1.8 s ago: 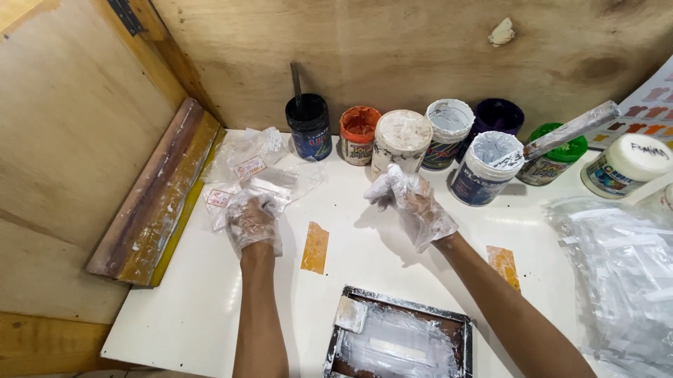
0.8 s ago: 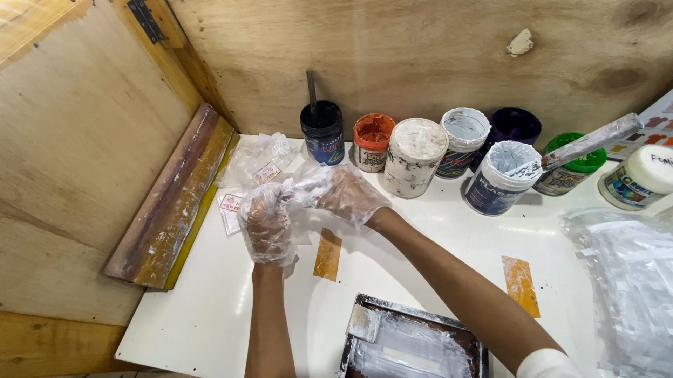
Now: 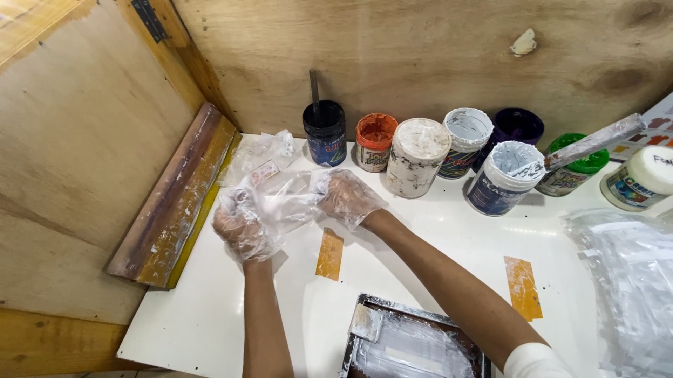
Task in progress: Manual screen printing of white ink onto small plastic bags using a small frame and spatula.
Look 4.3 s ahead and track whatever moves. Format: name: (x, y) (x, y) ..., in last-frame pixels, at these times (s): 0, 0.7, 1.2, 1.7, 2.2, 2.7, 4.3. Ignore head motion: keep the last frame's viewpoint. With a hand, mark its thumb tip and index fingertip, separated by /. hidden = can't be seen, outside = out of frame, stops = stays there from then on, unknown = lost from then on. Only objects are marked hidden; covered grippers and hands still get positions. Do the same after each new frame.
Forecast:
clear plastic bag: (286, 200) (287, 198) (302, 199) (334, 187) (358, 194) (371, 190) (447, 152)
left hand: (245, 197)/(247, 197) (205, 198)/(210, 207) (248, 204)/(248, 198) (314, 185)/(310, 172) (311, 193)/(306, 187) (314, 190)/(307, 180) (376, 158)/(410, 156)
right hand: (318, 199)/(322, 187) (306, 170)/(308, 163) (321, 198)/(318, 183) (366, 180)/(369, 155) (400, 162)/(412, 124) (433, 157)/(443, 121) (465, 173)/(462, 127)

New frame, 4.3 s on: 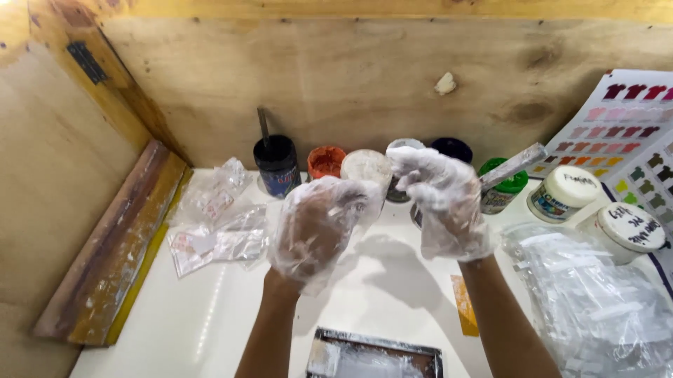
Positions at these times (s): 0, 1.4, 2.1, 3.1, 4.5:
clear plastic bag: (373, 194) (372, 291) (374, 296) (385, 293) (385, 293)
left hand: (313, 201)/(344, 197) (298, 282)/(301, 293) (304, 299)/(300, 293) (262, 303)/(267, 266) (406, 292)/(417, 276)
right hand: (392, 212)/(388, 168) (430, 286)/(429, 284) (445, 293)/(439, 286) (445, 232)/(437, 225) (371, 203)/(373, 171)

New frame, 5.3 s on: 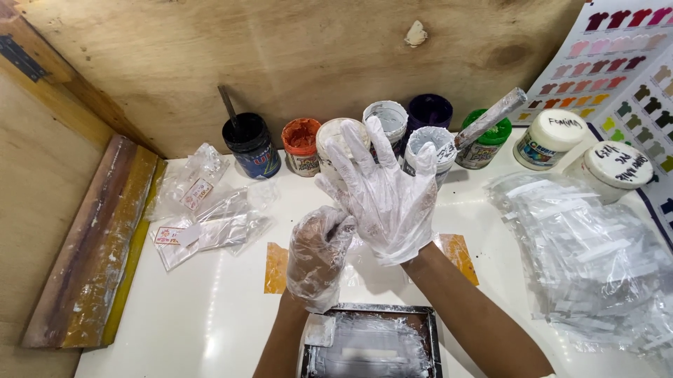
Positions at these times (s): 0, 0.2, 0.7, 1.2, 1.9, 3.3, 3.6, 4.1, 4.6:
small screen printing frame: (370, 349) (370, 349) (370, 349) (370, 351) (362, 252) (355, 240) (359, 245) (359, 252) (347, 246)
small square ink spatula: (320, 330) (320, 330) (320, 330) (320, 330) (356, 196) (352, 188) (362, 193) (370, 201) (380, 175)
left hand: (349, 219)/(343, 233) (350, 218)/(352, 223) (281, 203)/(292, 214) (267, 200)/(282, 211) (259, 199)/(248, 185) (327, 217)/(315, 215) (331, 223)/(316, 222) (335, 223)/(316, 225) (321, 219)/(305, 219)
right hand: (426, 147)/(371, 118) (419, 141)/(382, 140) (349, 273)/(356, 273) (339, 300)/(339, 301) (388, 213)/(399, 206) (389, 200)/(396, 203) (376, 168)/(378, 178) (367, 196)/(377, 184) (384, 155)/(377, 155)

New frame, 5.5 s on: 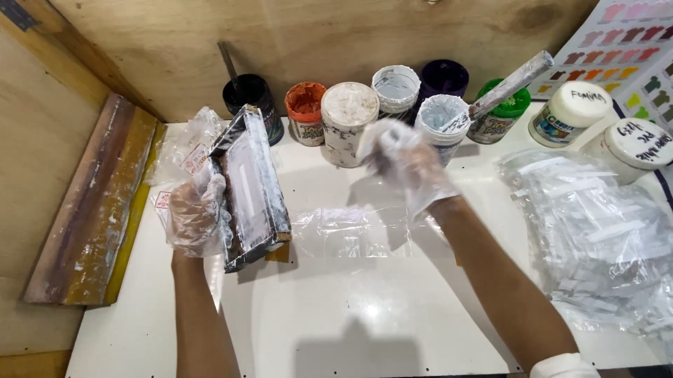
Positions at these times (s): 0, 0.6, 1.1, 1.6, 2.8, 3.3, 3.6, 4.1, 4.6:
clear plastic bag: (366, 233) (366, 233) (366, 233) (366, 233) (366, 233) (366, 233) (366, 233) (387, 230) (393, 233)
small screen printing frame: (250, 191) (331, 248) (350, 260) (387, 170) (351, 208) (343, 253) (342, 258) (308, 229) (310, 226)
small square ink spatula: (368, 143) (334, 195) (354, 203) (412, 125) (370, 156) (346, 197) (340, 200) (289, 180) (291, 178)
left hand: (229, 178)/(220, 165) (283, 203)/(276, 190) (301, 211)/(303, 187) (276, 214)/(273, 194) (248, 200)/(251, 184) (323, 211)/(322, 203) (321, 215)/(309, 235) (276, 204)/(270, 224) (276, 202)/(274, 215)
right hand: (377, 133)/(377, 134) (329, 193)/(326, 182) (339, 184)/(335, 182) (403, 120)/(407, 120) (368, 148)/(364, 145) (335, 189)/(330, 172) (364, 154)/(354, 161) (423, 210)/(424, 176) (428, 202)/(429, 176)

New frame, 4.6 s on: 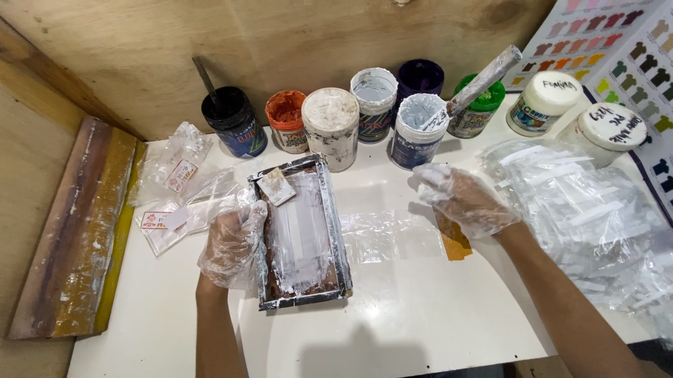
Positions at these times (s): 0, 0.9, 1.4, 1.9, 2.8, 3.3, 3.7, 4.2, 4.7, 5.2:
small screen printing frame: (300, 233) (329, 246) (289, 223) (226, 222) (293, 252) (257, 245) (269, 247) (291, 250) stops
small square ink spatula: (277, 187) (312, 201) (319, 153) (312, 159) (294, 197) (311, 186) (318, 188) (315, 194) (311, 196) (302, 204)
left hand: (263, 213)/(262, 226) (286, 216)/(277, 222) (252, 217)/(243, 220) (211, 236)/(201, 235) (255, 220)/(237, 215) (228, 232)/(208, 224) (238, 233)/(217, 223) (262, 226)/(238, 215) (270, 220)/(246, 208) (274, 220)/(249, 208)
right hand: (414, 200)/(413, 174) (311, 187)/(316, 178) (319, 149)/(324, 137) (317, 153)/(320, 149) (288, 192)/(291, 192) (317, 177)/(312, 180) (324, 181)/(323, 178) (319, 186)/(319, 185) (309, 187)/(313, 190) (296, 198)/(299, 194)

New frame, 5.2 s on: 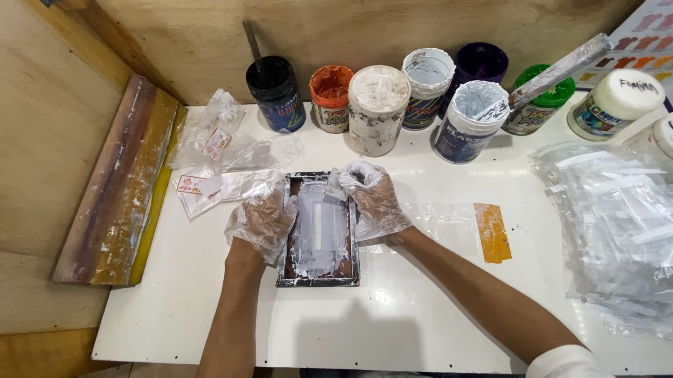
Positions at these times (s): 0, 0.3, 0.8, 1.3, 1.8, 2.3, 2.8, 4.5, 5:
small square ink spatula: (338, 186) (335, 189) (330, 191) (308, 193) (313, 209) (313, 223) (329, 239) (315, 201) (311, 220)
left hand: (302, 199)/(279, 184) (293, 196)/(271, 192) (303, 191)/(289, 183) (301, 183)/(295, 178) (292, 200)/(292, 187) (300, 200)/(300, 178) (284, 209)/(291, 181) (295, 202)/(302, 192) (285, 201)/(288, 186)
right hand: (332, 179)/(335, 175) (332, 180)/(335, 175) (326, 188)/(328, 178) (313, 194)/(317, 198) (324, 222)/(330, 219) (316, 237)/(329, 243) (323, 234)/(313, 247) (314, 214)/(314, 223) (306, 236)/(306, 243)

